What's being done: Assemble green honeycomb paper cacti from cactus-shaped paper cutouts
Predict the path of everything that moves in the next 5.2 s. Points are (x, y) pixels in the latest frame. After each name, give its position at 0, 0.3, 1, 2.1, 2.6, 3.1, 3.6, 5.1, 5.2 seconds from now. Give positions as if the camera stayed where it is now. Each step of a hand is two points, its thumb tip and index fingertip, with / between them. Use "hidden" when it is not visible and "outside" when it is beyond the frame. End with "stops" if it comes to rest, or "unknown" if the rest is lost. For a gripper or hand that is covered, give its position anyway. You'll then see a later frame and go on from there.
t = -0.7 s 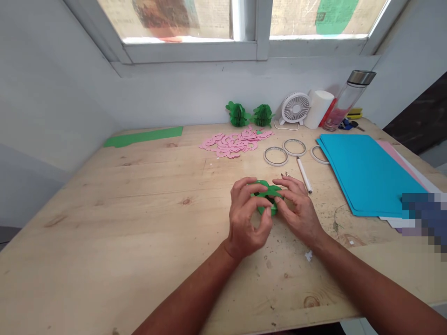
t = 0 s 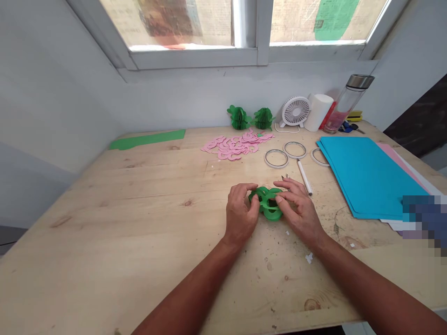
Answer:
left hand: (253, 195)/(258, 190) (249, 201)/(259, 197) (250, 203)/(257, 208) (258, 212)/(264, 216) (255, 209)/(260, 206) (256, 208)/(260, 204) (255, 207)/(261, 201) (258, 207)/(263, 210) (258, 207)/(263, 211)
right hand: (278, 198)/(269, 199) (279, 196)/(268, 195) (279, 196)/(270, 198) (279, 196)/(272, 204) (280, 195)/(272, 204) (279, 195)/(272, 205) (277, 199)/(269, 207) (269, 210)/(273, 217) (271, 207)/(272, 215)

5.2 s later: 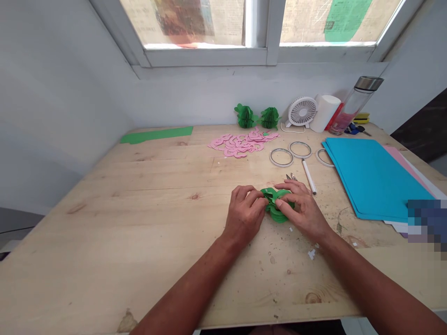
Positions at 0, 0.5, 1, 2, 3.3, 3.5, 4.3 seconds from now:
left hand: (264, 203)/(268, 206) (262, 203)/(267, 208) (263, 203)/(267, 207) (263, 204)/(267, 208) (257, 200)/(261, 204) (258, 201)/(261, 205) (258, 203)/(261, 195)
right hand: (276, 203)/(277, 211) (280, 199)/(277, 209) (273, 206)/(278, 211) (277, 199)/(274, 200) (275, 202)/(267, 196) stops

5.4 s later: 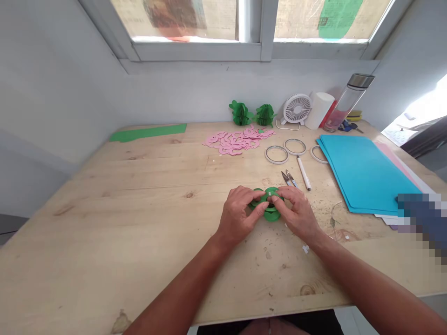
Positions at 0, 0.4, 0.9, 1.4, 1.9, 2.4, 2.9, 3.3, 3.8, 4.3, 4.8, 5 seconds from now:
green layered paper cutout stack: (270, 203) (266, 207) (267, 207) (266, 207) (265, 206) (262, 207) (265, 202) (266, 206) (264, 215) stops
left hand: (266, 205)/(267, 198) (265, 204)/(267, 202) (266, 203)/(268, 205) (264, 203)/(267, 208) (245, 195)/(248, 198) (243, 192)/(247, 189) (252, 205)/(253, 197) (253, 203)/(255, 197) (254, 204)/(259, 201) (258, 205)/(263, 201) stops
right hand: (273, 198)/(269, 204) (271, 202)/(268, 211) (271, 205)/(276, 215) (271, 206)/(275, 216) (272, 204)/(272, 212) (272, 204)/(273, 214) (270, 206)/(270, 206) (268, 202)/(267, 207) (266, 208)/(264, 206) (266, 206)/(261, 210) (268, 205)/(262, 210) (269, 205)/(262, 207)

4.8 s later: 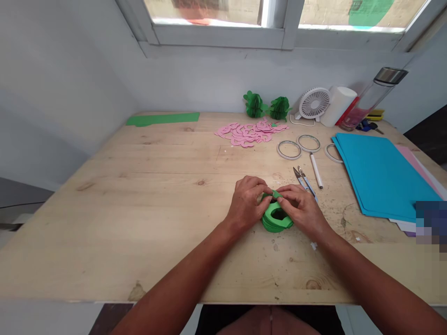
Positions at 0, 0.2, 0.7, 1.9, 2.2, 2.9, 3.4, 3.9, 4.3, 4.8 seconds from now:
green layered paper cutout stack: (276, 212) (275, 212) (275, 212) (276, 211) (275, 211) (275, 211) (272, 211) (267, 213) (265, 215) (263, 217)
left hand: (268, 197)/(273, 197) (269, 197)/(273, 196) (268, 195)/(273, 198) (268, 203)/(267, 201) (269, 198)/(273, 196) (264, 194)/(268, 196) (247, 185)/(255, 184) (257, 190)/(259, 190) (259, 193)/(260, 195) (259, 198)/(261, 197)
right hand: (279, 199)/(272, 204) (280, 199)/(272, 200) (278, 200)/(270, 201) (279, 199)/(271, 199) (279, 198)/(270, 198) (279, 199)/(270, 199) (281, 196)/(268, 198) (273, 212)/(266, 205) (278, 209)/(262, 205) (272, 219)/(261, 215)

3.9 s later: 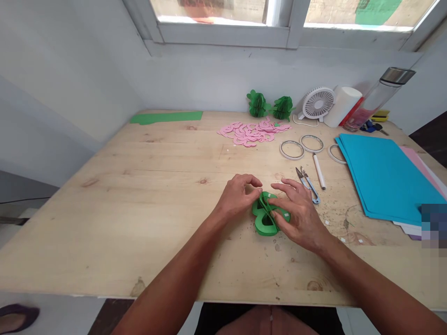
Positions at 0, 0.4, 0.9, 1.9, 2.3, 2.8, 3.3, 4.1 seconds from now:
green layered paper cutout stack: (269, 213) (267, 214) (265, 216) (277, 216) (298, 211) (308, 209) (317, 208) (334, 205)
left hand: (259, 190)/(261, 189) (261, 193)/(262, 195) (261, 197)/(263, 197) (258, 197)/(268, 195) (277, 205)/(286, 191) (281, 211)/(293, 204) (281, 211)/(291, 204) (323, 228)/(324, 208)
right hand: (275, 212)/(268, 205) (280, 209)/(264, 204) (274, 219)/(263, 214) (275, 239)/(268, 231) (299, 234)/(288, 220) (308, 229)/(301, 214) (313, 222)/(310, 213) (347, 200)/(335, 196)

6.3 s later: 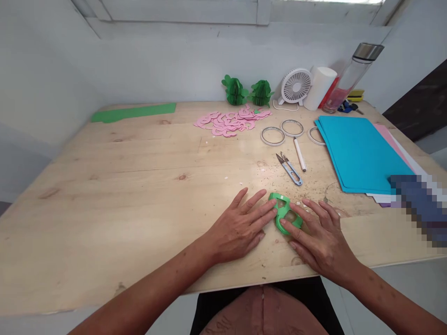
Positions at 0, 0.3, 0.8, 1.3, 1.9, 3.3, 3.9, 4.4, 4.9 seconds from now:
green layered paper cutout stack: (284, 213) (284, 213) (287, 212) (287, 215) (284, 215) (276, 198) (273, 198) stops
left hand: (264, 234)/(278, 214) (263, 232)/(277, 214) (266, 232)/(280, 210) (265, 232)/(281, 211) (275, 217)/(284, 197) (264, 188)/(268, 188) (263, 185)/(267, 185) (261, 185)/(267, 188) (250, 177)/(253, 180)
right hand: (292, 239)/(283, 226) (292, 237)/(281, 225) (291, 242)/(280, 229) (297, 241)/(284, 226) (289, 206)/(287, 201) (276, 184)/(273, 186) (274, 187)/(267, 186) (274, 189)/(266, 189) (275, 187)/(268, 186)

